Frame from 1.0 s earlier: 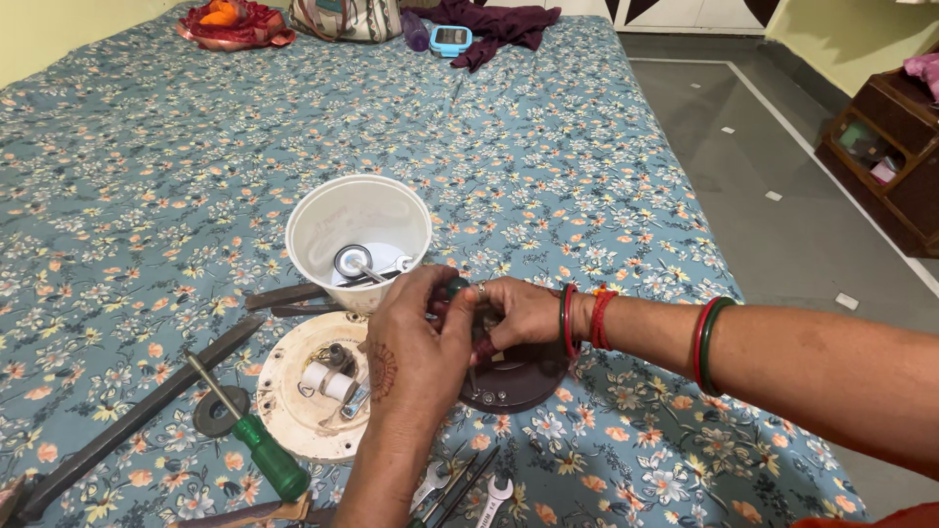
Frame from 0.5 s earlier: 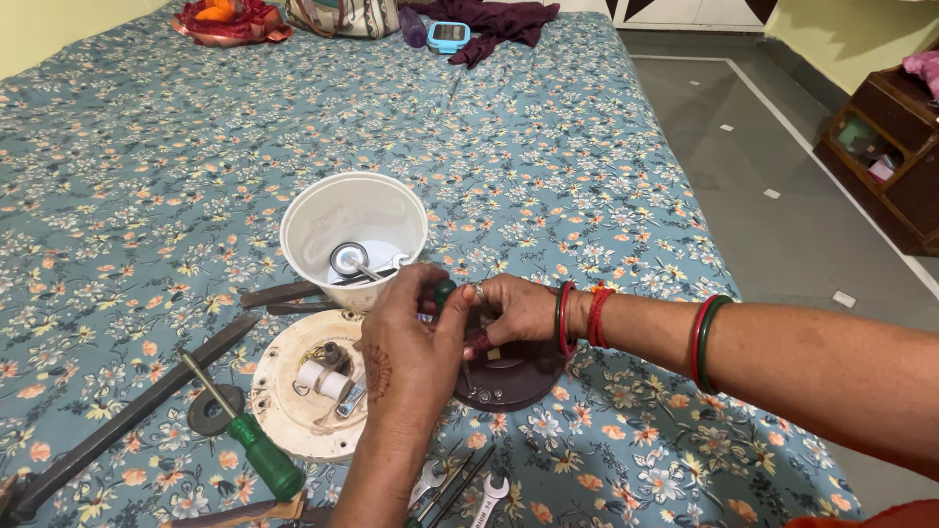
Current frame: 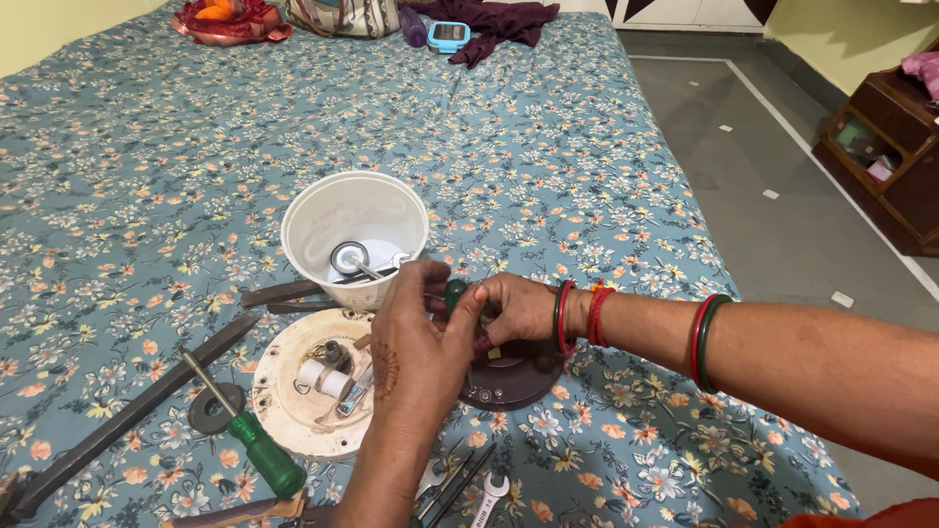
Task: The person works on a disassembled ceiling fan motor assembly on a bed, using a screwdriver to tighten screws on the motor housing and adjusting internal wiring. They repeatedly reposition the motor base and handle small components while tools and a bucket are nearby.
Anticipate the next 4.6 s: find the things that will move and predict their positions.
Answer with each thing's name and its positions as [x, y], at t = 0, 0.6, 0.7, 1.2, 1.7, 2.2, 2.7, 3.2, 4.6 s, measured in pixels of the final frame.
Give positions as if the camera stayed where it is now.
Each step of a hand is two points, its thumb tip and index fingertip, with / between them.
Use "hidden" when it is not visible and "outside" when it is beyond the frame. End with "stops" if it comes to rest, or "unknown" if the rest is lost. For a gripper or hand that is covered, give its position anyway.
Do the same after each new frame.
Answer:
small screwdriver with dark green handle: [458, 308] [452, 309] [455, 305] [443, 306] [464, 310] [479, 315] [484, 318] [494, 318] [423, 291]
dark brown fan motor housing with yellow capacitor: [506, 364] [505, 365] [505, 365] [505, 364] [505, 347] [505, 347] [505, 347] [511, 362] [501, 340]
left hand: [472, 293]/[444, 273] [459, 289]/[438, 273] [462, 292]/[438, 281] [458, 293]/[442, 266] [475, 286]/[462, 261] [493, 299]/[481, 274] [499, 307]/[487, 277] [507, 319]/[505, 269] [436, 279]/[430, 264]
right hand: [472, 352]/[453, 334] [475, 352]/[446, 329] [472, 354]/[446, 328] [471, 353]/[445, 330] [497, 322]/[477, 300] [518, 378]/[502, 373] [516, 382]/[499, 379] [510, 349]/[498, 346] [515, 404]/[523, 384]

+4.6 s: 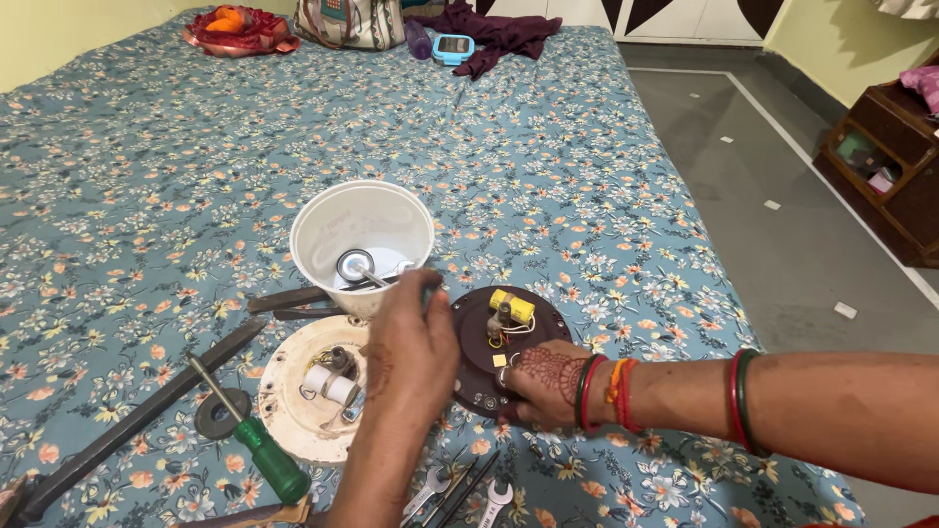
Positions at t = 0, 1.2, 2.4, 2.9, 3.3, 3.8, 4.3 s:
left hand: [442, 288]/[436, 274] [479, 361]/[491, 329] [456, 387]/[429, 359] stops
right hand: [517, 414]/[526, 393] [517, 405]/[491, 382] [560, 394]/[566, 401] [565, 425]/[572, 423] [549, 458]/[530, 448] [518, 408]/[500, 391] [525, 411]/[505, 404]

